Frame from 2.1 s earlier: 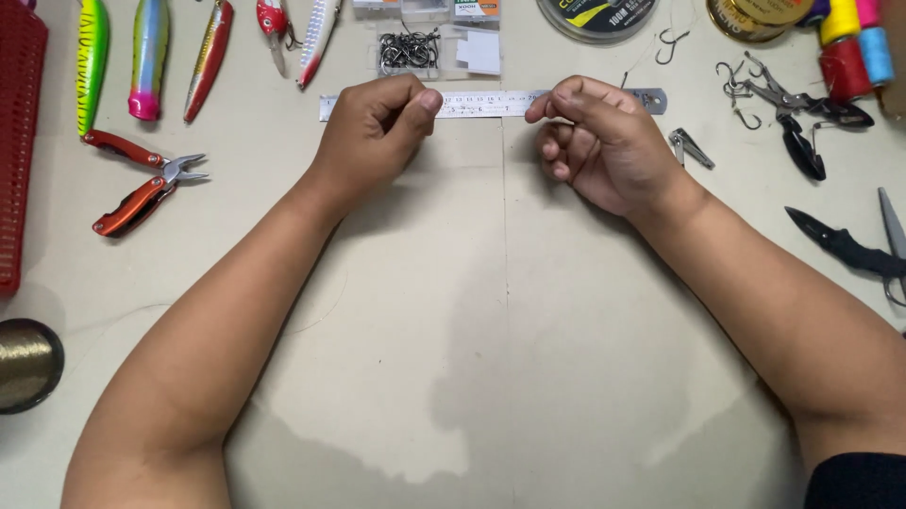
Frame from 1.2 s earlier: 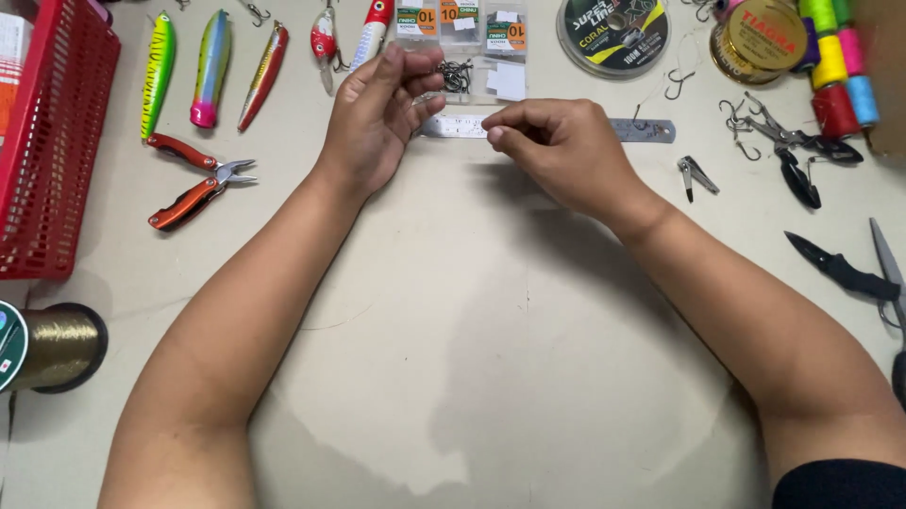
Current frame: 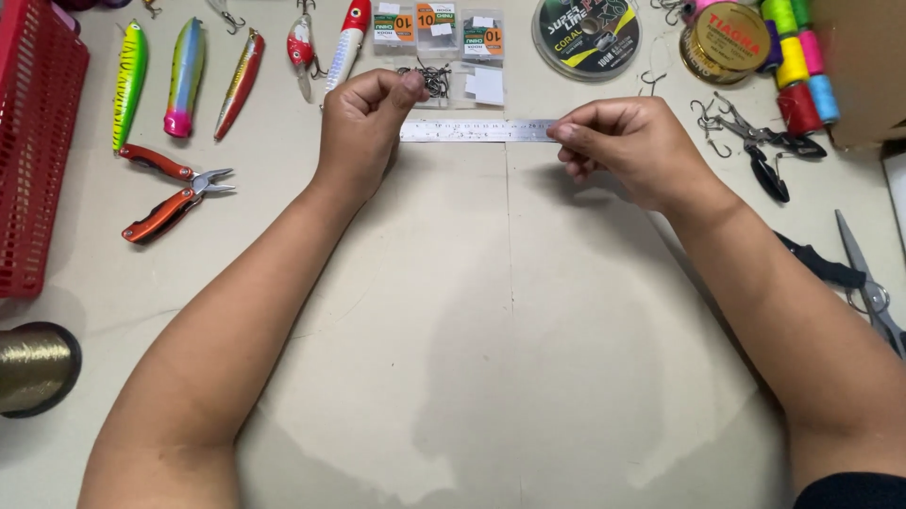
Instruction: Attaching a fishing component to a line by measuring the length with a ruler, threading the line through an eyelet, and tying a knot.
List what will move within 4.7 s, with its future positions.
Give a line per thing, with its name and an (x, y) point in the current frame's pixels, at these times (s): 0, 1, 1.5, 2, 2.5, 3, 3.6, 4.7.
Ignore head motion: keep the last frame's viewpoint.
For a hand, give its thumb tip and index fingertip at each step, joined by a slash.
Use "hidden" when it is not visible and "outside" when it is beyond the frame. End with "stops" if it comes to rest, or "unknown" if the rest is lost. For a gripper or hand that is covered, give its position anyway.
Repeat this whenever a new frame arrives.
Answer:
thin clear fishing line: (484, 110) (530, 119) (460, 128) (465, 127) (461, 132) (460, 120) (493, 123) (495, 115)
left hand: (416, 78)/(424, 99) (443, 122)/(439, 132) (450, 130)/(443, 142) (458, 126)/(440, 148) (452, 125)/(452, 146) (442, 110)/(443, 127) (452, 110)/(452, 124) (447, 114)/(448, 114)
right hand: (560, 131)/(552, 138) (622, 137)/(609, 120) (595, 413)/(578, 427) (743, 394)/(585, 417) (490, 146)/(436, 72) (485, 123)/(469, 126) (544, 130)/(535, 128) (536, 111)/(536, 111)

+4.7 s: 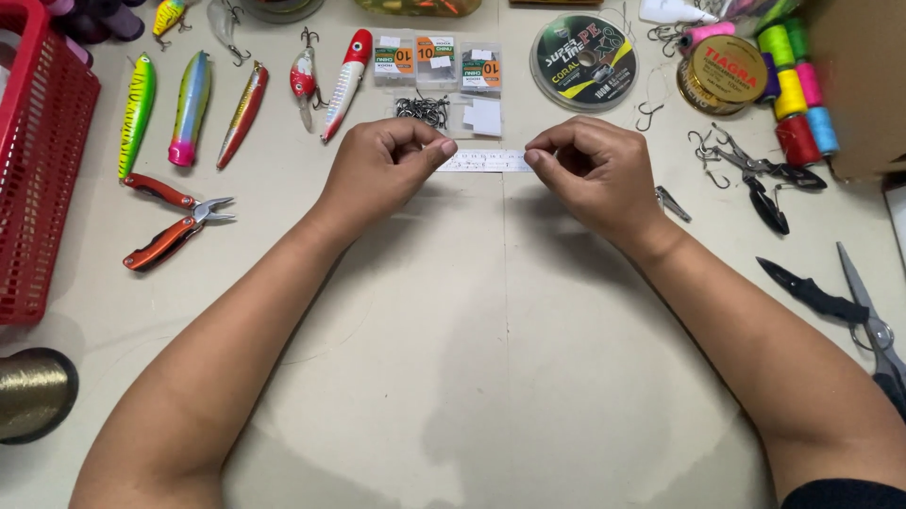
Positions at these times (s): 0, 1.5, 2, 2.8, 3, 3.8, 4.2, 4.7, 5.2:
thin clear fishing line: (491, 151) (487, 186) (494, 182) (489, 188) (489, 188) (500, 183) stops
left hand: (444, 150)/(445, 149) (478, 175)/(488, 196) (490, 182)/(497, 200) (482, 179)/(489, 192) (483, 179)/(488, 183) (486, 182)/(493, 176) (490, 172)/(496, 169) (485, 171)/(490, 147) (484, 178)/(494, 171)
right hand: (531, 148)/(531, 148) (498, 187)/(490, 185) (506, 180)/(498, 178) (491, 193)/(489, 188) (493, 194)/(491, 192) (505, 180)/(501, 182) (508, 179)/(507, 178) stops

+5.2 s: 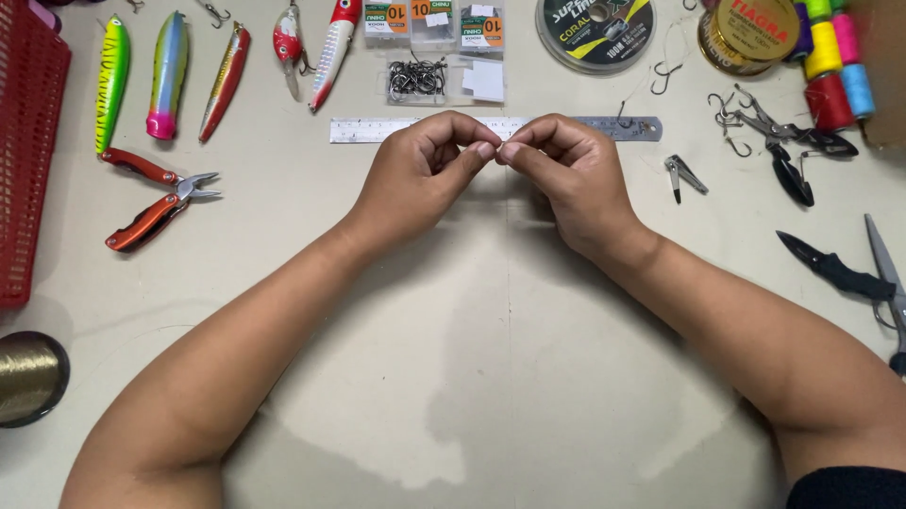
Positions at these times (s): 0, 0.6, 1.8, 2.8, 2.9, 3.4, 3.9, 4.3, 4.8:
left hand: (482, 149)/(493, 141) (484, 148)/(494, 145) (487, 151)/(497, 147) (478, 161)/(487, 160) (476, 161)/(486, 160) (473, 154)/(480, 150) (479, 164)/(496, 136) (478, 156)/(494, 146) (474, 156)/(485, 148)
right hand: (506, 144)/(506, 141) (501, 154)/(502, 152) (508, 156)/(508, 156) (508, 153)/(525, 147) (509, 156)/(510, 155) (507, 158)/(496, 151) (499, 158)/(494, 152) (502, 160)/(492, 159) (504, 151)/(499, 149)

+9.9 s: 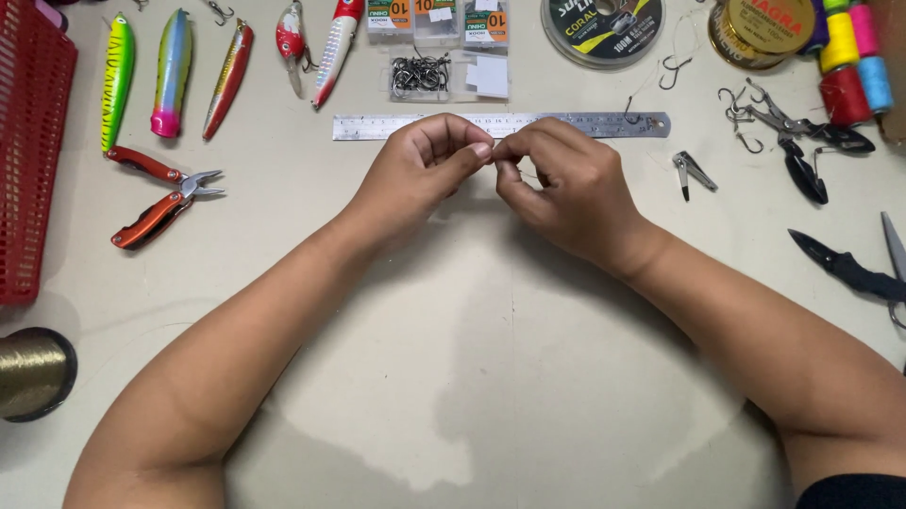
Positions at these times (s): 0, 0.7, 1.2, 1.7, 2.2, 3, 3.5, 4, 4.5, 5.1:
thin clear fishing line: (493, 156) (502, 156) (498, 155) (499, 155) (497, 155) (496, 161) (499, 167) (496, 168) (512, 176) (514, 166)
left hand: (486, 149)/(494, 142) (487, 158)/(500, 149) (482, 155)/(493, 152) (491, 152)/(501, 149) (484, 154)/(493, 156) (486, 153)/(497, 160) (487, 155)/(499, 160) (488, 159)/(496, 164) (497, 177)/(505, 182) (498, 172)/(504, 173)
right hand: (504, 154)/(497, 157) (509, 152)/(496, 151) (513, 153)/(505, 148) (510, 149)/(501, 146) (515, 155)/(505, 142) (509, 158)/(503, 155) (512, 160)/(504, 167) (508, 166)/(504, 174) (523, 170)/(522, 163) (522, 149)/(518, 147)

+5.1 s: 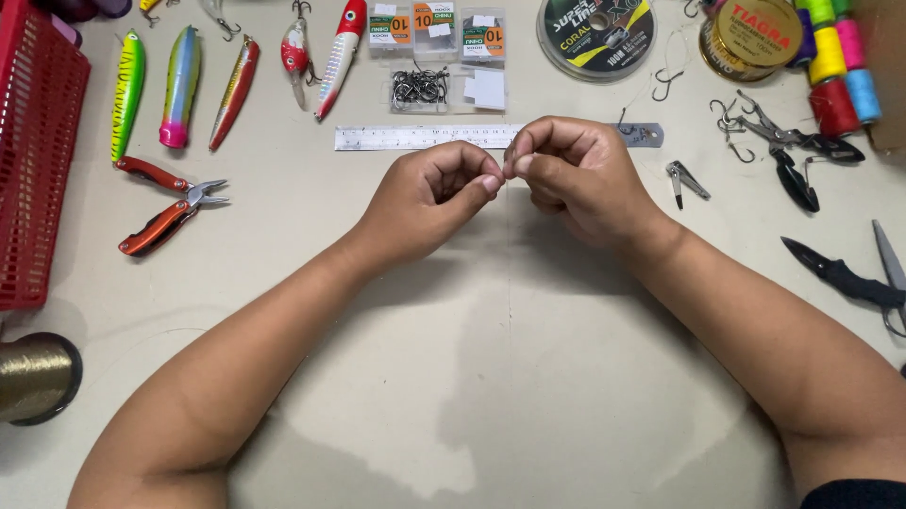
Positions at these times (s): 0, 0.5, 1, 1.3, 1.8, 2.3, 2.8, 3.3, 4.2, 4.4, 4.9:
thin clear fishing line: (507, 177) (507, 168) (503, 164) (504, 161) (492, 161) (488, 159) (496, 169) (492, 166) (487, 174) (493, 168) (501, 174)
left hand: (492, 183)/(497, 183) (488, 175)/(489, 171) (488, 168)/(491, 156) (493, 163)/(494, 156) (484, 149)/(490, 153) (480, 152)/(484, 150) (481, 169)/(494, 161) (478, 161)/(485, 159) (480, 163)/(496, 171) (483, 162)/(500, 168) (495, 163)/(502, 171)
right hand: (514, 161)/(510, 158) (512, 152)/(502, 148) (514, 158)/(505, 155) (512, 151)/(507, 146) (509, 164)/(493, 157) (503, 160)/(498, 154) (511, 170)/(498, 169) (504, 165)/(492, 160) (500, 172)/(490, 169) (502, 167)/(499, 168) (507, 163)/(509, 171)

